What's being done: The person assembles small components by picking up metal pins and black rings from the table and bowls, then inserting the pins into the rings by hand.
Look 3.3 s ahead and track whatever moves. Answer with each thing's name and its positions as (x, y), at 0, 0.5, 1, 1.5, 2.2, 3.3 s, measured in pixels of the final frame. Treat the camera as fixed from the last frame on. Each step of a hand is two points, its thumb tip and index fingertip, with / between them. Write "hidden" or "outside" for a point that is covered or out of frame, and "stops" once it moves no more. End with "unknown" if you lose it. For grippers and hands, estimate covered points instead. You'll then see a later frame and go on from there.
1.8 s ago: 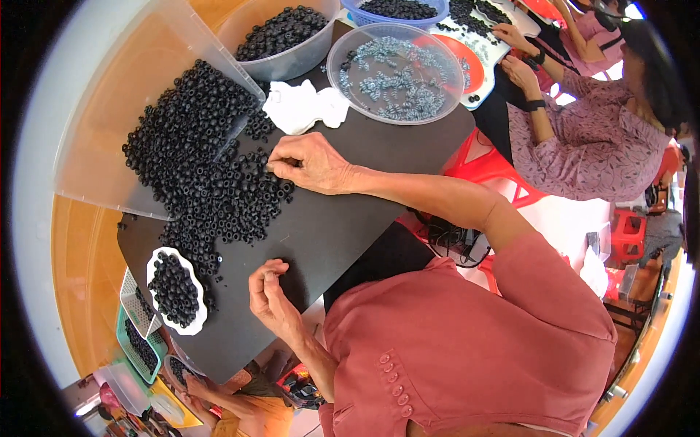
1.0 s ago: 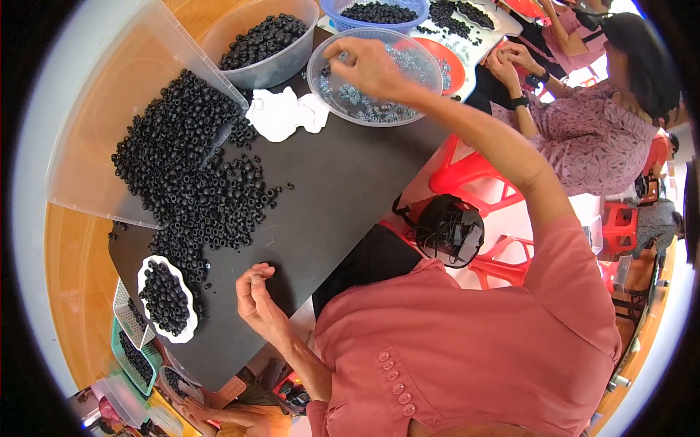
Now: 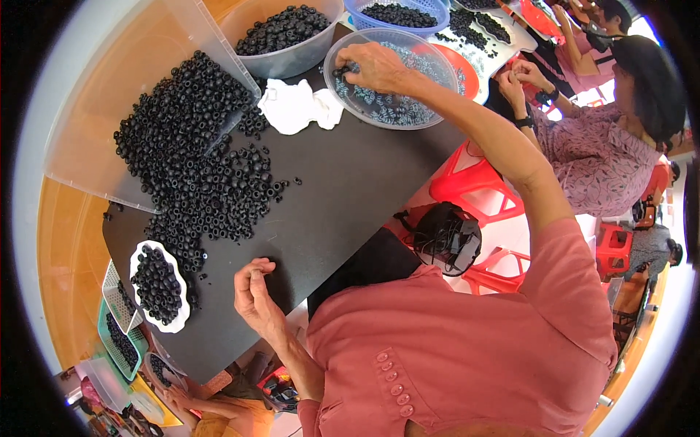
small black ring: (340, 72) (341, 65) (345, 60) (310, 12) hidden hidden
right hand: (347, 76)/(342, 65) (342, 72)/(341, 63) (347, 68)/(347, 56) (318, 19)/(321, 13) (387, 45)/(379, 38) (353, 80)/(350, 59)

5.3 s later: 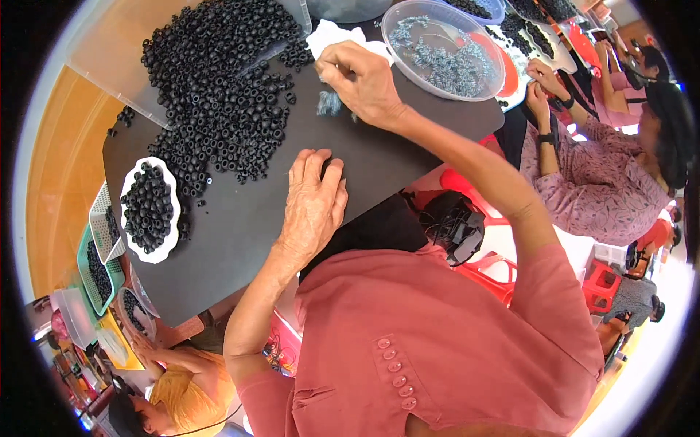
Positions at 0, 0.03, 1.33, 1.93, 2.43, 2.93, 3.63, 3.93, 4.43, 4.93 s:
handful of bluish metal springs: (329, 103) (290, 88) stops
small tangle of bluish metal springs: hidden hidden hidden hidden hidden hidden hidden (356, 75) (352, 81) (312, 120)
left hand: (335, 185)/(338, 165) (336, 185)/(338, 165) (366, 237)/(365, 237) (359, 237)/(355, 227) (364, 263)/(370, 255) (348, 219)/(357, 213) (335, 208)/(344, 205) (335, 209)/(344, 207) (337, 202)/(345, 198) (320, 134)/(315, 109)
right hand: (323, 64)/(329, 63) (324, 68)/(330, 66) (344, 78)/(345, 88) (341, 80)/(341, 83) (363, 112)/(352, 106) (358, 128)/(352, 118) (362, 98)/(355, 87) (382, 94)/(376, 83) (359, 90)/(353, 81) (318, 118)/(311, 104)

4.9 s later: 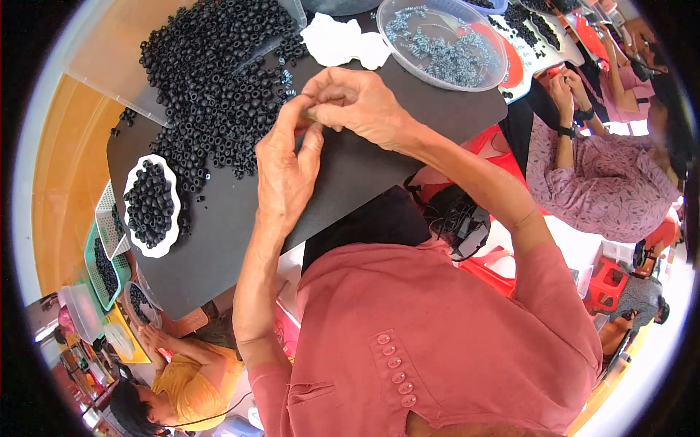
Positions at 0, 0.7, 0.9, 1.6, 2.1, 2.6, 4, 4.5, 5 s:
small tangle of bluish metal springs: (308, 111) (314, 102) (311, 103) (315, 102) (313, 102) (318, 103) (324, 96) stops
left hand: (316, 125)/(311, 100) (313, 113)/(309, 94) (311, 113)/(306, 97) (315, 111)/(313, 105) (310, 109)/(309, 97) (312, 98)/(325, 110) (318, 102)/(321, 87) (317, 105)/(321, 99) (321, 109)/(324, 97)
right hand: (315, 109)/(308, 95) (323, 99)/(314, 90) (324, 101)/(316, 97) (325, 103)/(318, 97) (326, 103)/(316, 98) (327, 102)/(323, 102) (331, 96)/(328, 95) stops

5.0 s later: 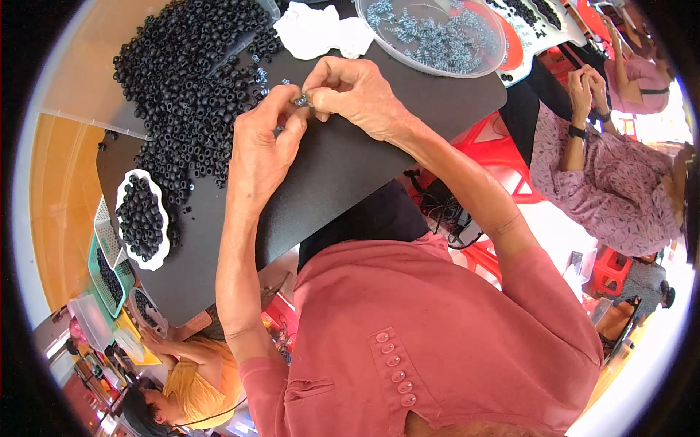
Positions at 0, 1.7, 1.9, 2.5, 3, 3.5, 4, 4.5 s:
left hand: (299, 112)/(302, 98) (291, 98)/(307, 110) (302, 116)/(298, 96) (289, 102)/(307, 107) (296, 107)/(297, 98) (303, 115)/(301, 90) (297, 102)/(306, 115) (300, 106)/(308, 101)

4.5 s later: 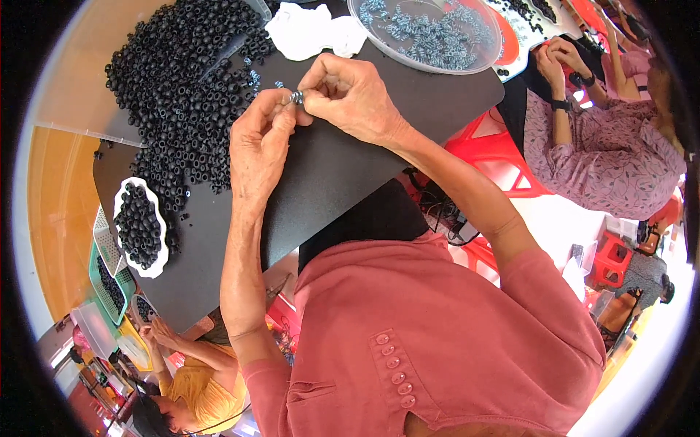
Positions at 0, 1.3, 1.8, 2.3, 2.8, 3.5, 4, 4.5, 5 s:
left hand: (292, 104)/(300, 99) (289, 104)/(293, 102) (287, 112)/(287, 92) (290, 115)/(290, 96) (287, 114)/(289, 96) (288, 102)/(294, 107) (290, 114)/(287, 94) (269, 97)/(292, 109) (266, 99)/(271, 91)

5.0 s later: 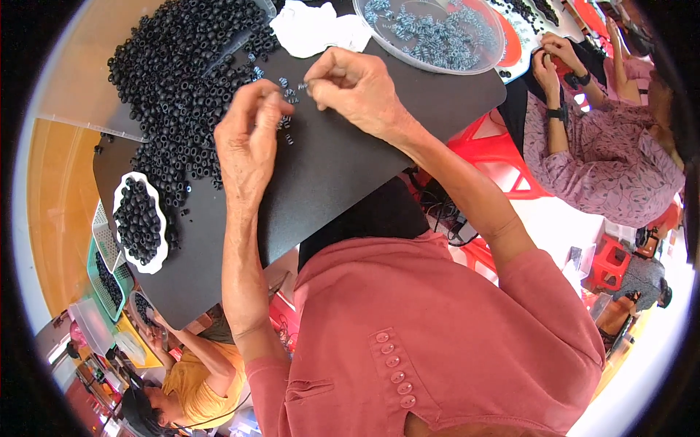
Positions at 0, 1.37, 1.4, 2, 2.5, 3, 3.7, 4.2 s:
left hand: (270, 95)/(275, 87) (260, 189)/(274, 186) (259, 188)/(273, 185) (258, 188)/(271, 186) (285, 201)/(295, 201) (284, 217)/(294, 215) (263, 220)/(272, 216) (253, 211)/(264, 207)
right hand: (310, 90)/(309, 88) (313, 93)/(299, 85) (312, 95)/(299, 88) (303, 109)/(296, 99) (311, 90)/(306, 88) (253, 149)/(242, 144) (248, 127)/(238, 119) (240, 136)/(227, 129)

